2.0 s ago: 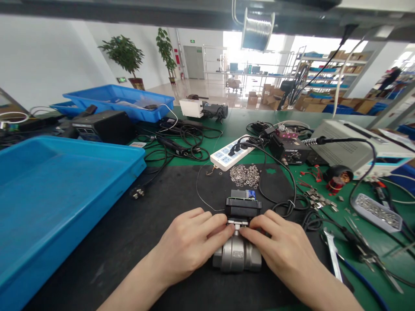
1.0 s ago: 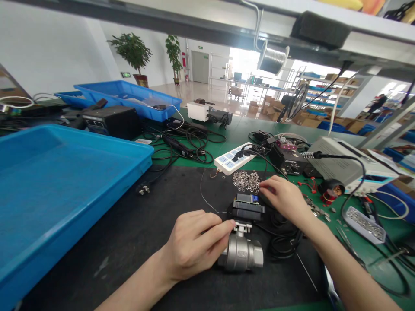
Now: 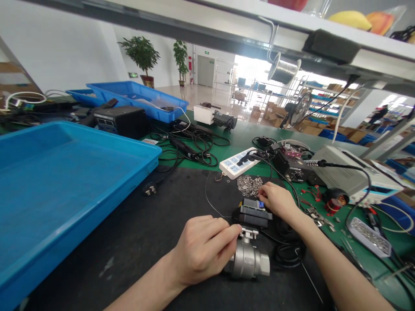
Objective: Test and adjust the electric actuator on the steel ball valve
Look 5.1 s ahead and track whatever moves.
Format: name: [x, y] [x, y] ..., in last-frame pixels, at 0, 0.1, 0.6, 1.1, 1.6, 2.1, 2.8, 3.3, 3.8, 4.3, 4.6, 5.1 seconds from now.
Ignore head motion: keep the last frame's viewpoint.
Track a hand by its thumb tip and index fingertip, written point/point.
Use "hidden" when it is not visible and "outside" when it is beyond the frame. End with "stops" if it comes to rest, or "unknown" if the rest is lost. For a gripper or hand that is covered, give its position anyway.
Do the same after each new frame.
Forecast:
steel ball valve with electric actuator: [249, 238] [250, 238] [250, 238] [255, 235] [255, 235] [255, 235] [263, 237] [260, 232] stops
small steel nut: hidden hidden [261, 191] [253, 242] [258, 238] [255, 239] [254, 236] [254, 235] [253, 236] hidden hidden hidden
left hand: [231, 237]/[241, 231] [231, 236]/[241, 230] [231, 232]/[242, 226] [248, 250]/[255, 243] [236, 240]/[240, 241] [239, 237]/[244, 239] [245, 242]/[245, 243] [238, 236]/[250, 235] [239, 236]/[251, 236] [249, 234]/[237, 235] [250, 236]/[237, 231] [253, 234]/[236, 230]
right hand: [261, 195]/[263, 195] [260, 194]/[263, 195] [262, 191]/[264, 191] [256, 245]/[251, 249] [263, 243]/[258, 240] [259, 243]/[257, 243] [259, 240]/[259, 243] stops

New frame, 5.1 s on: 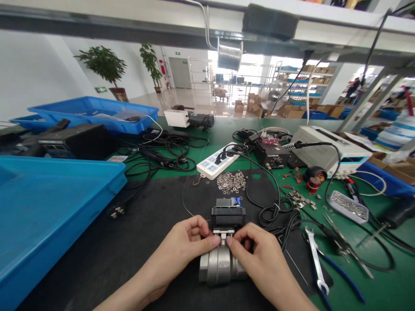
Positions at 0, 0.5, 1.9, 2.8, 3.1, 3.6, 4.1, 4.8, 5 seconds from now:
left hand: [222, 238]/[208, 237] [222, 239]/[211, 236] [224, 237]/[212, 235] [225, 234]/[212, 233] [220, 233]/[209, 234] [209, 219]/[204, 232] [201, 216]/[203, 231] [201, 218]/[203, 232] [202, 219]/[203, 232]

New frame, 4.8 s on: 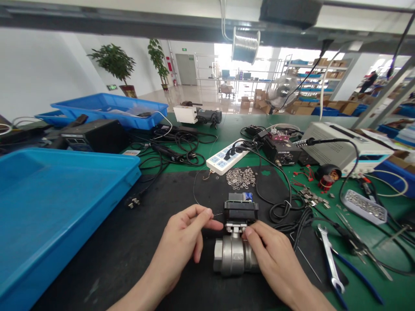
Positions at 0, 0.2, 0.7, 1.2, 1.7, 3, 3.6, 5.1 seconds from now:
steel ball valve with electric actuator: [237, 233] [238, 233] [239, 232] [243, 229] [240, 233] [233, 267] stops
silver open-end wrench: [331, 258] [331, 258] [331, 258] [331, 258] [336, 253] hidden [265, 276] [268, 271]
left hand: [216, 210]/[217, 224] [218, 211]/[217, 224] [221, 218]/[216, 222] [243, 269]/[252, 259] [248, 269]/[258, 246] outside/[250, 291] outside/[250, 291] [243, 304]/[248, 286]
right hand: [247, 229]/[246, 245] [248, 228]/[246, 245] [258, 229]/[255, 238] [345, 265]/[345, 249] [347, 279]/[342, 265] unknown

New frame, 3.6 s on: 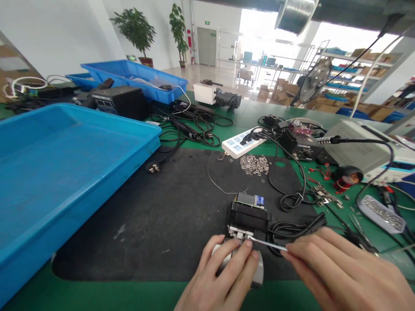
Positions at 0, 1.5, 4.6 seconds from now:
steel ball valve with electric actuator: [245, 237] [245, 238] [246, 246]
left hand: [246, 272]/[259, 257] [248, 267]/[256, 254] [230, 240]/[233, 248]
right hand: [298, 263]/[293, 262] [299, 254]/[283, 249] unknown

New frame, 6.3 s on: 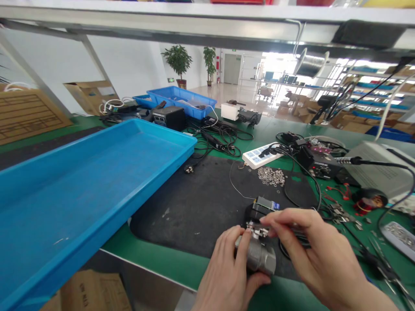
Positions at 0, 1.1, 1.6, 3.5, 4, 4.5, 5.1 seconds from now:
steel ball valve with electric actuator: [260, 237] [262, 226] [262, 209] hidden hidden [254, 226] [268, 232]
silver open-end wrench: [282, 227] hidden hidden hidden hidden outside outside
left hand: [262, 274]/[251, 233] [272, 277]/[254, 235] [265, 271]/[258, 235] unknown
right hand: [273, 223]/[268, 219] [278, 238]/[268, 234] [237, 239]/[226, 219] [215, 234]/[222, 247] [399, 285]/[404, 308] outside [298, 242]/[291, 226]

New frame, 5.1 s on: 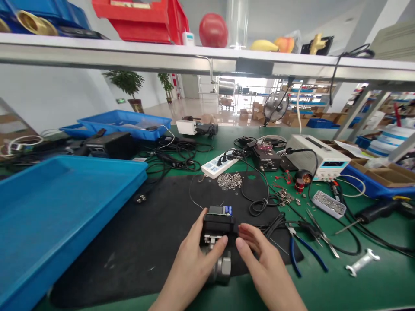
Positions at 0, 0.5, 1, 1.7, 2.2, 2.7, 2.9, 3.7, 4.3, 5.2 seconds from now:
steel ball valve with electric actuator: [217, 240] [223, 230] [229, 232] [222, 232] [216, 227] [212, 212] [211, 210] [214, 210] stops
black power plug with cord: [309, 229] [309, 229] [309, 229] [297, 226] [291, 195] [243, 148] [223, 143] [205, 153] [208, 164] [208, 165]
right hand: [239, 240]/[239, 226] [209, 274]/[233, 219] [239, 259]/[238, 206] [289, 228]/[292, 216] [282, 191]/[283, 181] [240, 147]/[244, 150] [219, 139]/[224, 144] [209, 149]/[208, 159] [209, 163]/[213, 162] [207, 167]/[213, 165]

